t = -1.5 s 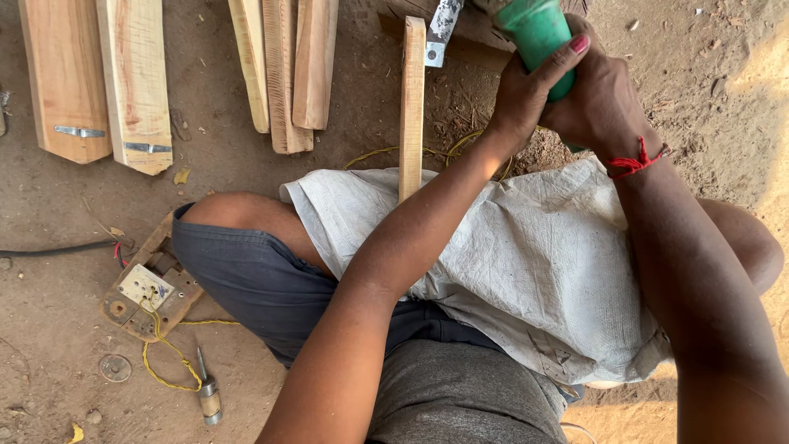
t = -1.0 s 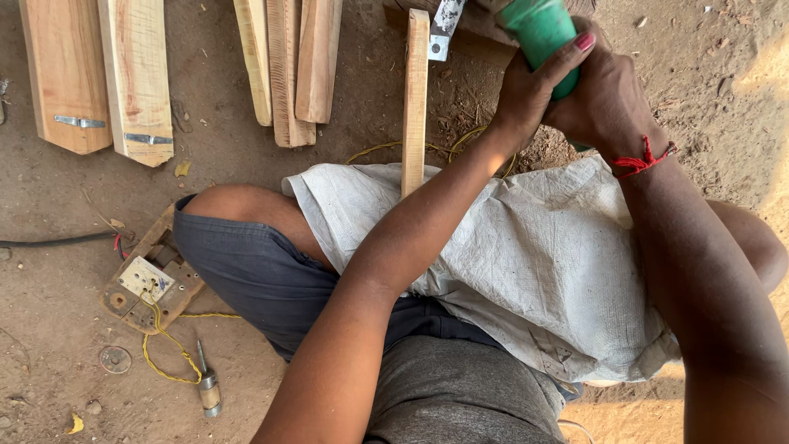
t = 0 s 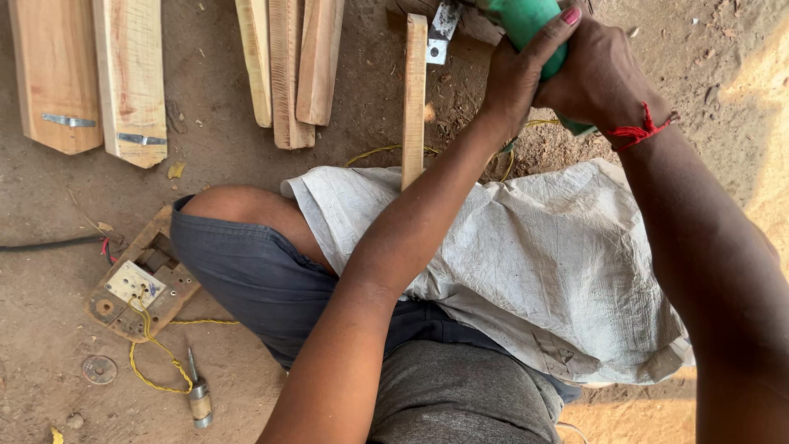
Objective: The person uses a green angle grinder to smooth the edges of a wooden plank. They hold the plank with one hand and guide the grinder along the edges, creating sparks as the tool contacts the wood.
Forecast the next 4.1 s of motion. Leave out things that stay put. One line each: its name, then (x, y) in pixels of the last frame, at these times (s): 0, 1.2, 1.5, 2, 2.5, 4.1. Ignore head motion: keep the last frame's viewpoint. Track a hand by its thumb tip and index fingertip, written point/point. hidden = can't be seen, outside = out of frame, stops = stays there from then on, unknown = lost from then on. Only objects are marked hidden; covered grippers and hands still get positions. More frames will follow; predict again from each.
green angle grinder: (533, 20) (526, 58) (512, 45) (479, 47) (465, 44) (525, 15)
left hand: outside (577, 55)/(571, 35) (560, 36)/(554, 23) (519, 55)/(516, 47) (497, 55)/(500, 47) outside
right hand: (534, 73)/(557, 21) (542, 117)/(561, 58) (527, 94)/(545, 42) (494, 111)/(507, 50) (471, 108)/(489, 46) (501, 66)/(516, 6)

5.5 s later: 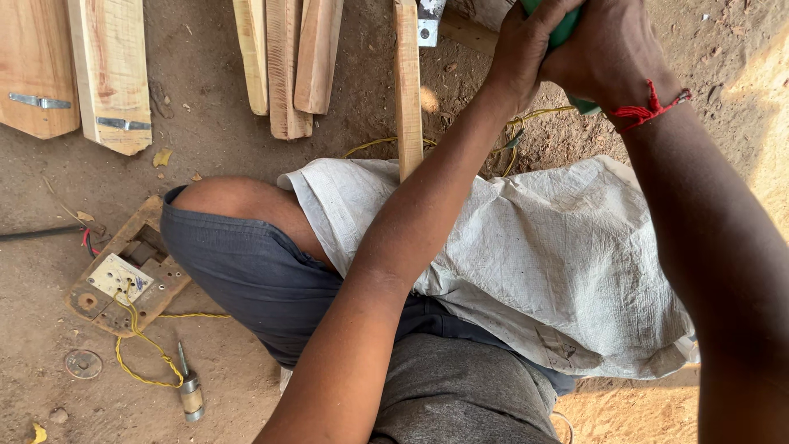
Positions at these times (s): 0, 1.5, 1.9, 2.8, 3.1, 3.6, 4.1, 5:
green angle grinder: (555, 17) outside (504, 27) outside outside outside outside outside
wooden plank with curved metal blade: (409, 116) (409, 116) (409, 116) (409, 116) (409, 116) (363, 114) (427, 201) (449, 200)
left hand: outside (585, 3)/outside (557, 17)/(549, 3) (594, 12)/(583, 2) (571, 58)/(540, 44) (366, 90)/(374, 100) (434, 183)/(386, 133) (472, 201)/(408, 140)
right hand: (532, 55)/outside (537, 69)/(560, 37) (527, 81)/(547, 44) (540, 76)/(566, 6) (549, 81)/outside (617, 14)/outside (553, 44)/outside (554, 43)/outside

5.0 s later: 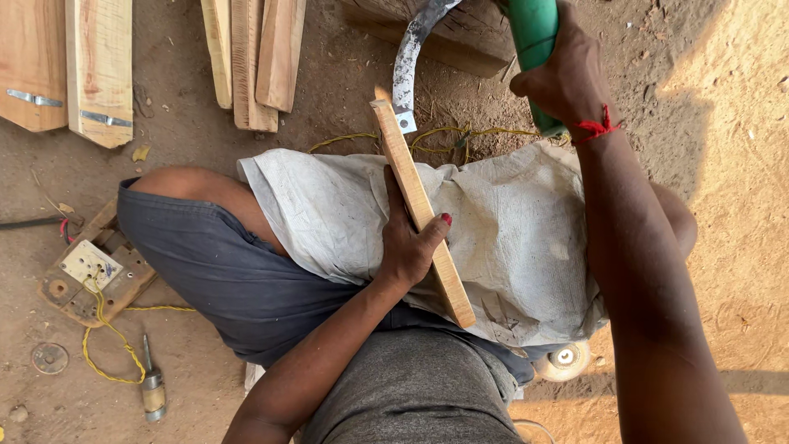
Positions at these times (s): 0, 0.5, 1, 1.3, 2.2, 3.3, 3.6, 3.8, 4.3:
green angle grinder: (533, 25) (511, 39) (500, 25) (498, 27) (453, 50) (445, 37) (445, 36) (439, 39) (440, 45)
wooden plank with curved metal blade: (419, 212) (416, 204) (408, 191) (407, 179) (361, 156) (351, 148) (347, 150) (347, 153) (365, 175)
left hand: (446, 218)/(388, 164) (443, 210)/(390, 155) (434, 193)/(387, 135) (429, 185)/(387, 127) (376, 165)/(351, 108) (358, 148)/(349, 108) (353, 145)/(354, 126) (354, 149)/(356, 137) (371, 170)/(368, 148)
right hand: (519, 81)/(552, 9) (506, 93)/(531, 26) (493, 86)/(515, 24) (489, 91)/(509, 30) (466, 109)/(471, 47) (454, 107)/(463, 39) stops

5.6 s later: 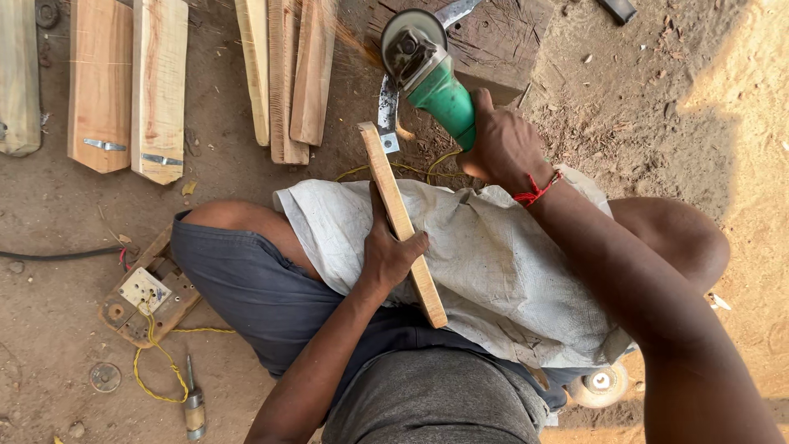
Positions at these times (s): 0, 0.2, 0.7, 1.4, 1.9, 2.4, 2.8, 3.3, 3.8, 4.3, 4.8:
green angle grinder: (446, 101) (514, 50) (528, 41) (538, 30) (559, 29) (515, 54) (500, 75) (508, 79) (543, 42) (525, 42) (561, 35)
wooden plank with curved metal blade: (402, 224) (411, 223) (425, 222) (429, 219) (428, 215) (427, 213) stops
left hand: (426, 237)/(375, 180) (436, 237)/(379, 183) (454, 237)/(388, 182) (452, 238)/(394, 181) (452, 236)/(394, 178) (450, 236)/(393, 175) (451, 232)/(394, 175) (446, 230)/(389, 172) stops
right hand: (482, 158)/(482, 106) (510, 112)/(532, 63) (520, 107)/(544, 62) (526, 90)/(552, 50) (541, 95)/(574, 47) (522, 110)/(542, 64) (511, 127)/(527, 78) (510, 135)/(528, 88) (525, 95)/(554, 51) (520, 100)/(543, 53) (533, 83)/(558, 53)

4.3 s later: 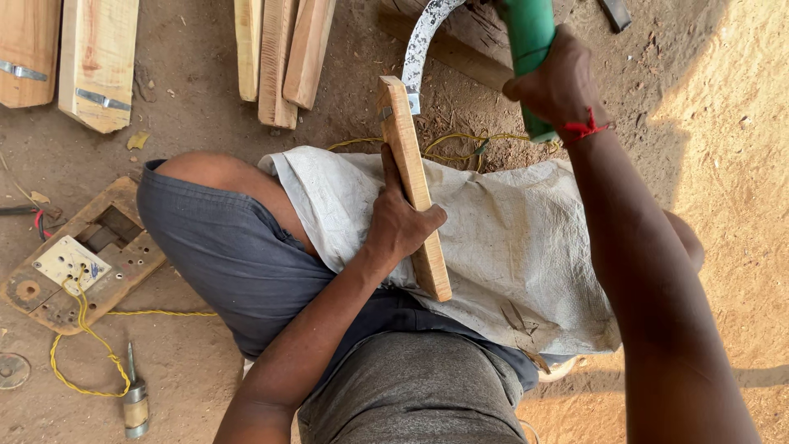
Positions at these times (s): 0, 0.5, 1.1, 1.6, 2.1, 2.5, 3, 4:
green angle grinder: (530, 31) (566, 29) (525, 33) (563, 15) (549, 8) (553, 1) (538, 5) (530, 25)
wooden plank with curved metal blade: (415, 189) (414, 192) (415, 191) (412, 192) (422, 193) (436, 195) stops
left hand: (439, 212)/(380, 146) (438, 215)/(378, 149) (436, 213)/(380, 148) (436, 209)/(378, 144) (451, 190)/(383, 140) (458, 188)/(391, 139) (456, 186)/(394, 136) (452, 186)/(394, 135)
right hand: (516, 89)/(544, 46) (533, 74)/(557, 48) (509, 89)/(535, 49) (531, 74)/(560, 46) (529, 70)/(560, 41) (525, 67)/(556, 39) (518, 66)/(547, 33) (511, 83)/(540, 49)

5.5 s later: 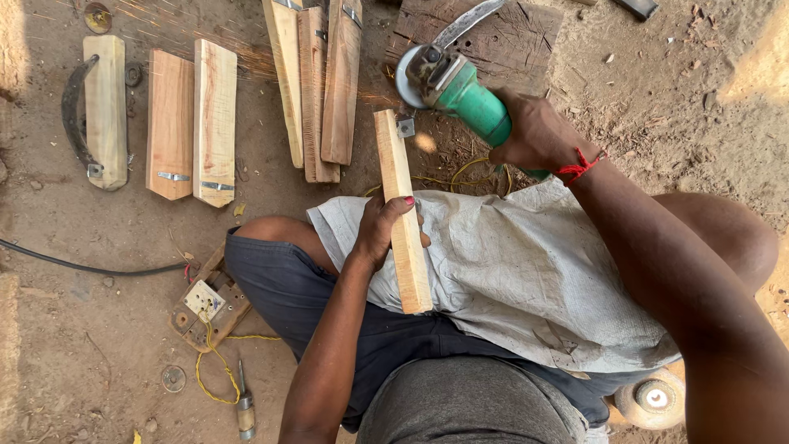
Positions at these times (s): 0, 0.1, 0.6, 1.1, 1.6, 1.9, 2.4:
green angle grinder: (475, 105) (478, 83) (480, 84) (477, 94) (500, 64) (473, 103) (559, 24)
wooden plank with curved metal blade: (402, 212) (406, 216) (418, 227) (433, 235) (435, 242) (433, 243) (331, 191)
left hand: (407, 202)/(413, 198) (408, 204)/(414, 197) (416, 208)/(423, 202) (430, 213)/(437, 208) (428, 217)/(438, 213) (426, 220)/(438, 219) (280, 161)/(365, 138)
right hand: (496, 148)/(491, 93) (500, 138)/(502, 86) (495, 138)/(495, 78) (498, 138)/(504, 88) (506, 122)/(524, 79) (495, 152)/(502, 104) (538, 85)/(552, 52)

